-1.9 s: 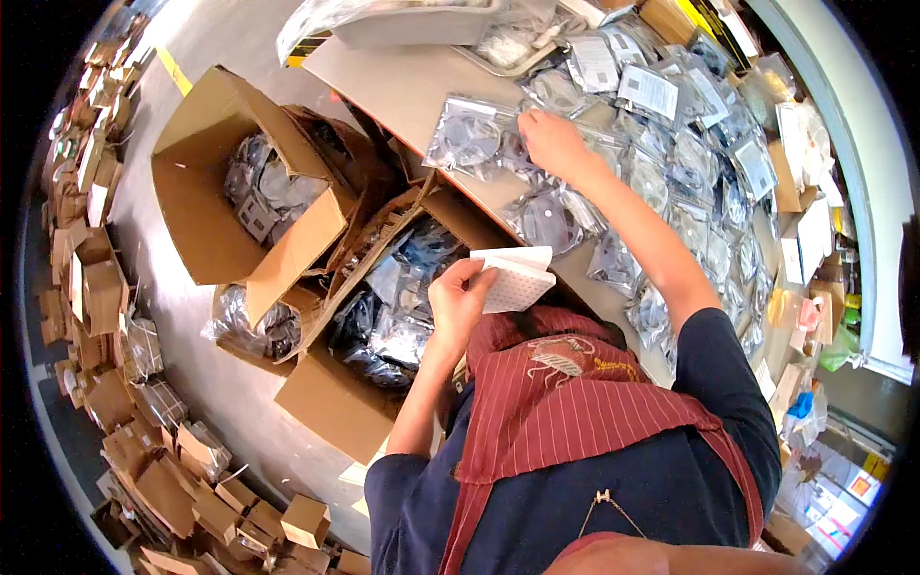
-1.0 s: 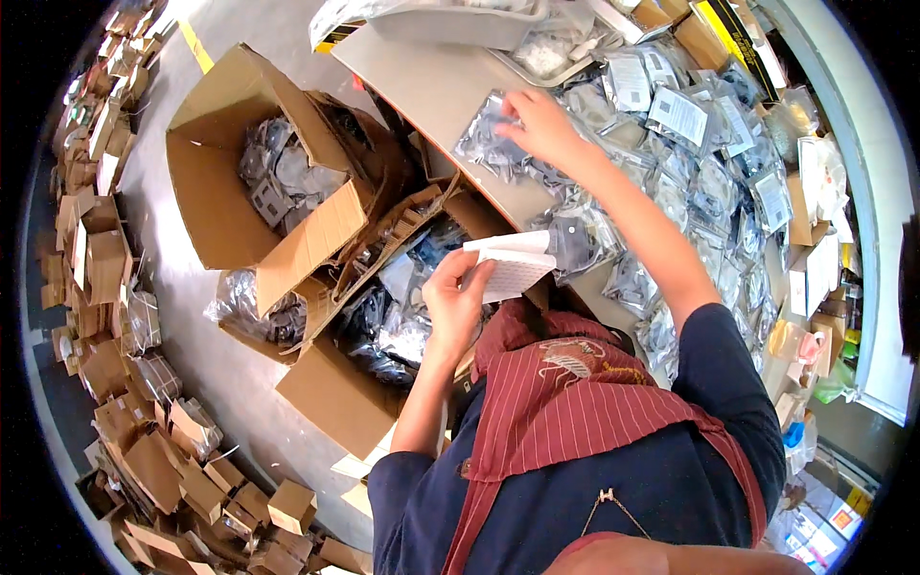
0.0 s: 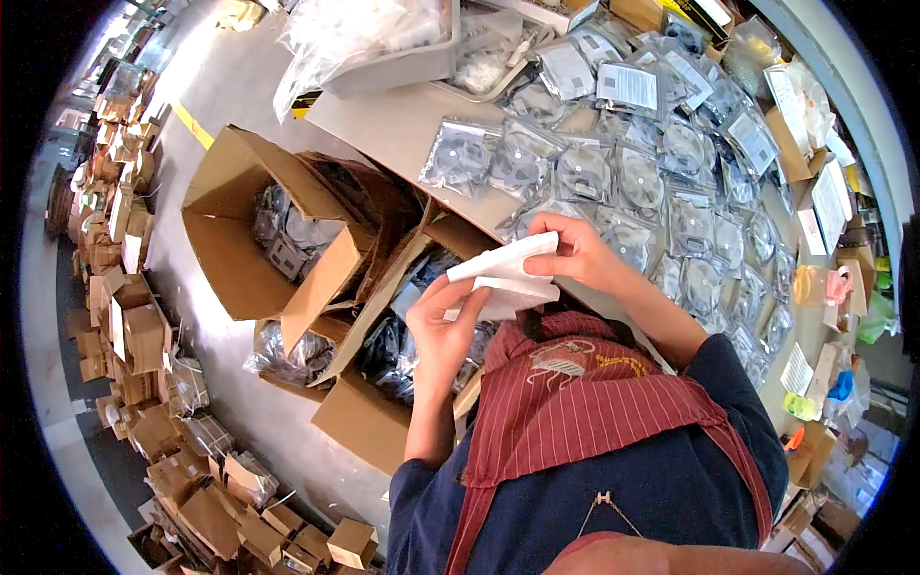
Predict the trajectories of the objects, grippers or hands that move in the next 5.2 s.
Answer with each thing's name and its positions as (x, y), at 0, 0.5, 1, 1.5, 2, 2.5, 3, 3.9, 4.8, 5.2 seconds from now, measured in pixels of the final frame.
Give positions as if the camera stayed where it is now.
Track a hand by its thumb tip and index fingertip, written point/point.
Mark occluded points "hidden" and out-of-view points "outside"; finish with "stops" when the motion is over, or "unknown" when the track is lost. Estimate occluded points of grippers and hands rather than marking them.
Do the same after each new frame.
white sticker sheets: (506, 276) (519, 285) (513, 273) (507, 272) (516, 268) (521, 262) (521, 261) (513, 265) (510, 257) (502, 253)
left hand: (486, 296)/(481, 284) (503, 304)/(498, 289) (495, 295)/(489, 283) (493, 289)/(488, 274) (497, 285)/(495, 271) (502, 278)/(502, 266) (491, 277)/(486, 269) (485, 278)/(485, 266) (486, 275)/(492, 260) (481, 260)/(479, 247)
right hand: (530, 269)/(529, 251) (532, 267)/(535, 252) (531, 261)/(535, 240) (528, 268)/(526, 244) (533, 255)/(540, 240) (533, 251)/(534, 242) (537, 253)/(537, 243) (538, 258)/(537, 239) (553, 242)/(545, 228) (537, 232)/(535, 225)

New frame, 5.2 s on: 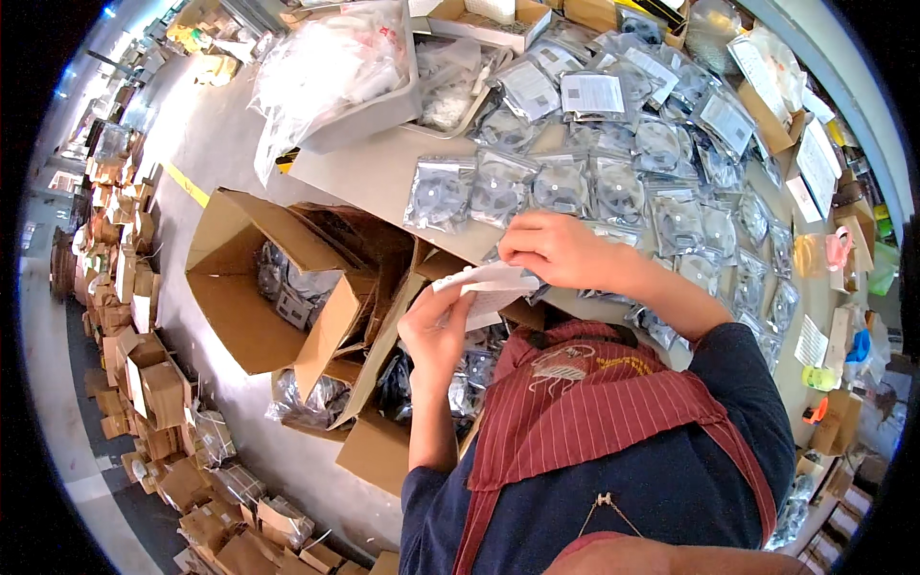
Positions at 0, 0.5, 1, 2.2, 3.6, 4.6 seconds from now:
white sticker sheets: (486, 287) (464, 294) (455, 289) (526, 294) (556, 260) (618, 283)
left hand: (468, 296)/(464, 284) (441, 298)/(435, 286) (433, 291)/(426, 277) (494, 293)/(486, 279) (529, 255)/(524, 245) (597, 292)/(594, 280)
right hand: (516, 262)/(513, 255) (499, 119)/(502, 117) (592, 140)/(597, 138) (635, 226)/(634, 213) (697, 257)/(693, 243) (674, 233)/(676, 220)

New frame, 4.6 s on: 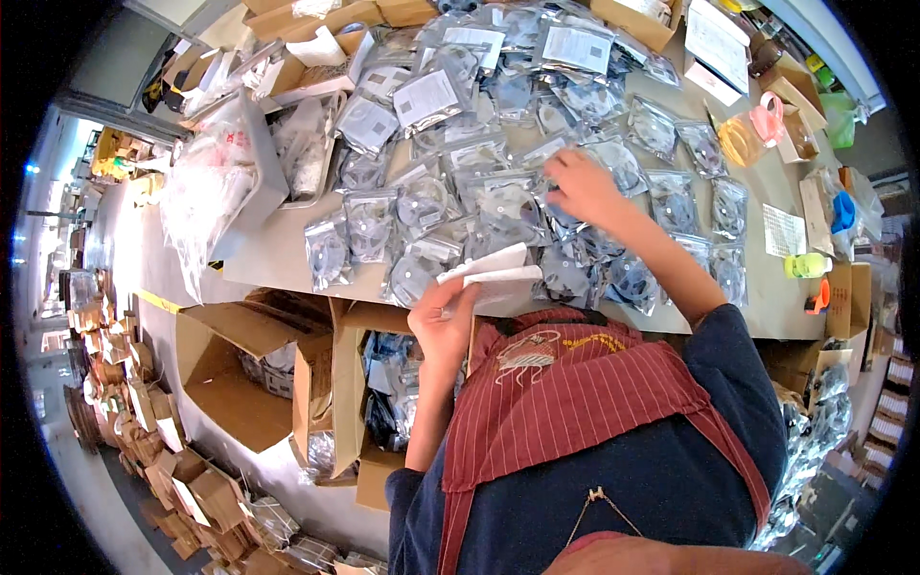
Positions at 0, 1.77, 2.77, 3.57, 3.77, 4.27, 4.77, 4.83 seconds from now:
white sticker sheets: (493, 273) (482, 260) (493, 249) (511, 253) (511, 254) (518, 245) (492, 242) (491, 243)
silver bag with disc part: hidden (556, 116) (557, 110) (595, 167) (605, 170) (620, 163) stops
left hand: (473, 291)/(467, 280) (454, 266)/(448, 258) (464, 256)/(457, 246) (482, 261)/(476, 249) (484, 264)/(478, 254) (520, 257)/(525, 245) (518, 268)/(528, 255) (517, 268)/(526, 256)
right hand: (553, 191)/(549, 177) (588, 95)/(599, 92) (550, 117)/(548, 112) (585, 145)/(586, 138) (590, 145)/(591, 139) (538, 226)/(529, 219) (541, 250)/(534, 241) (540, 251)/(534, 242)

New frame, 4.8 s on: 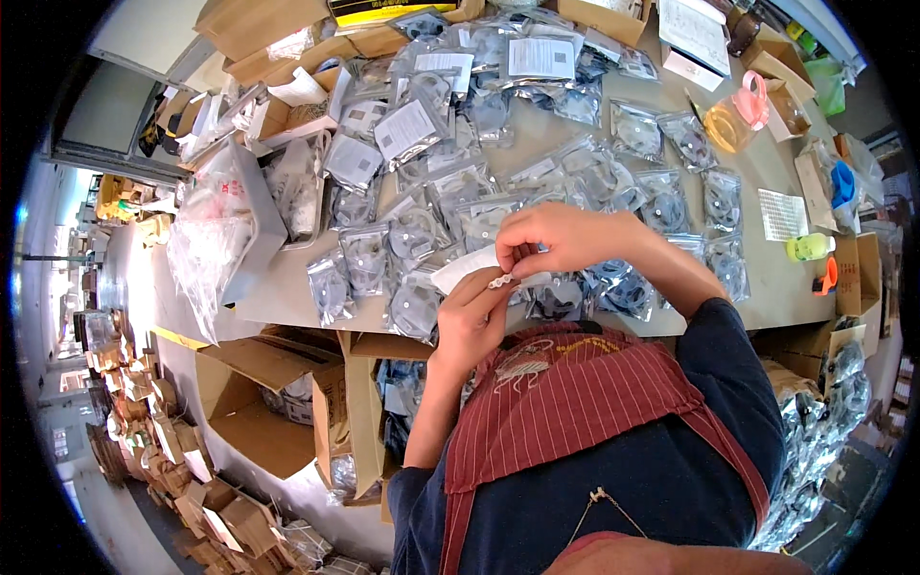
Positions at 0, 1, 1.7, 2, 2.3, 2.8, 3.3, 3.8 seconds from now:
white sticker sheets: (474, 273) (495, 283) (483, 281) (458, 277) (446, 291) (499, 281) (543, 276) (545, 279)
silver bag with disc part: (492, 116) (492, 116) (492, 116) (494, 122) (598, 193) (656, 221) (652, 204) (658, 204)
left hand: (503, 294)/(509, 282) (471, 289)/(464, 278) (458, 290)/(453, 282) (433, 291)/(427, 281) (421, 297)/(417, 286) (471, 288)/(465, 273) (517, 287)/(512, 275) (520, 289)/(515, 278)
right hand: (521, 277)/(515, 268) (587, 122)/(587, 122) (515, 130)/(530, 125) (507, 130)/(516, 133) (624, 175)/(625, 164) (648, 204)/(642, 193) (666, 200)/(663, 189) (657, 204)/(656, 196)

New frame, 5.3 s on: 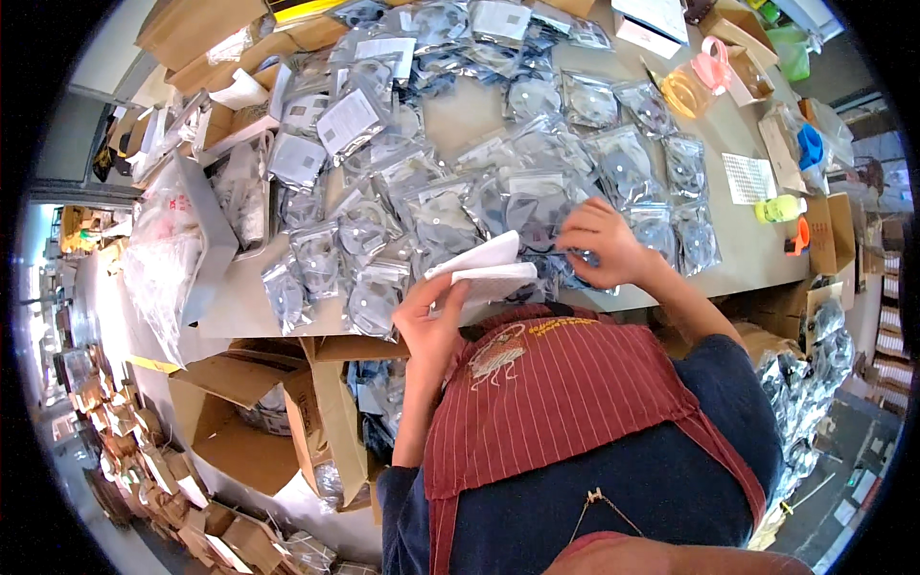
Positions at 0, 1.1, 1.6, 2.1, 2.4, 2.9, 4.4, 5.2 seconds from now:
white sticker sheets: (484, 269) (496, 281) (485, 279) (470, 265) (474, 278) (500, 281) (434, 294) (422, 297)
silver bag with disc part: hidden hidden hidden (480, 71) (505, 167) (550, 213) (542, 198) (542, 198)
left hand: (460, 287)/(454, 276) (475, 293)/(471, 282) (468, 292)/(461, 280) (454, 286)/(444, 278) (455, 294)/(448, 284) (485, 299)/(484, 288) (412, 304)/(403, 294) (403, 310)/(397, 302)
right hand: (575, 251)/(567, 244) (530, 225)/(531, 218) (536, 209)/(546, 195) (505, 63)/(508, 75) (554, 157)/(565, 168) (603, 231)/(617, 238) (549, 247)/(551, 243) (475, 107)/(465, 87)

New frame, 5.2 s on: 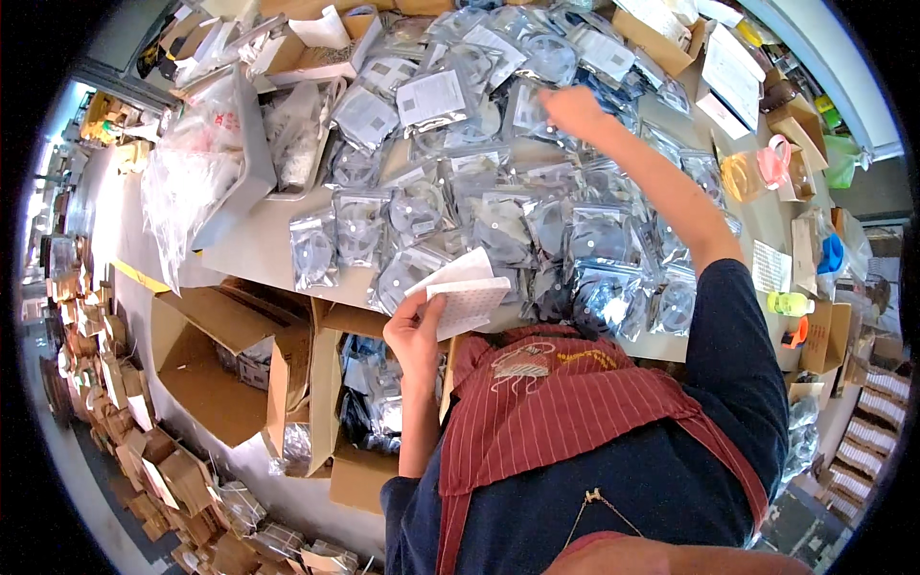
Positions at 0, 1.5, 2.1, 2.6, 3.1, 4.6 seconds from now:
white sticker sheets: (463, 292) (468, 302) (578, 301) (588, 315) (593, 318) (543, 293)
left hand: (440, 299)/(435, 289) (440, 317)/(437, 305) (548, 299)/(541, 281) (572, 296)/(560, 289) (572, 296)/(560, 293) (515, 265)/(511, 277)
right hand: (557, 125)/(554, 103) (625, 310)/(622, 304) (608, 322)/(623, 288) (609, 306)/(609, 288) (620, 297)/(624, 290) (724, 224)/(721, 218)

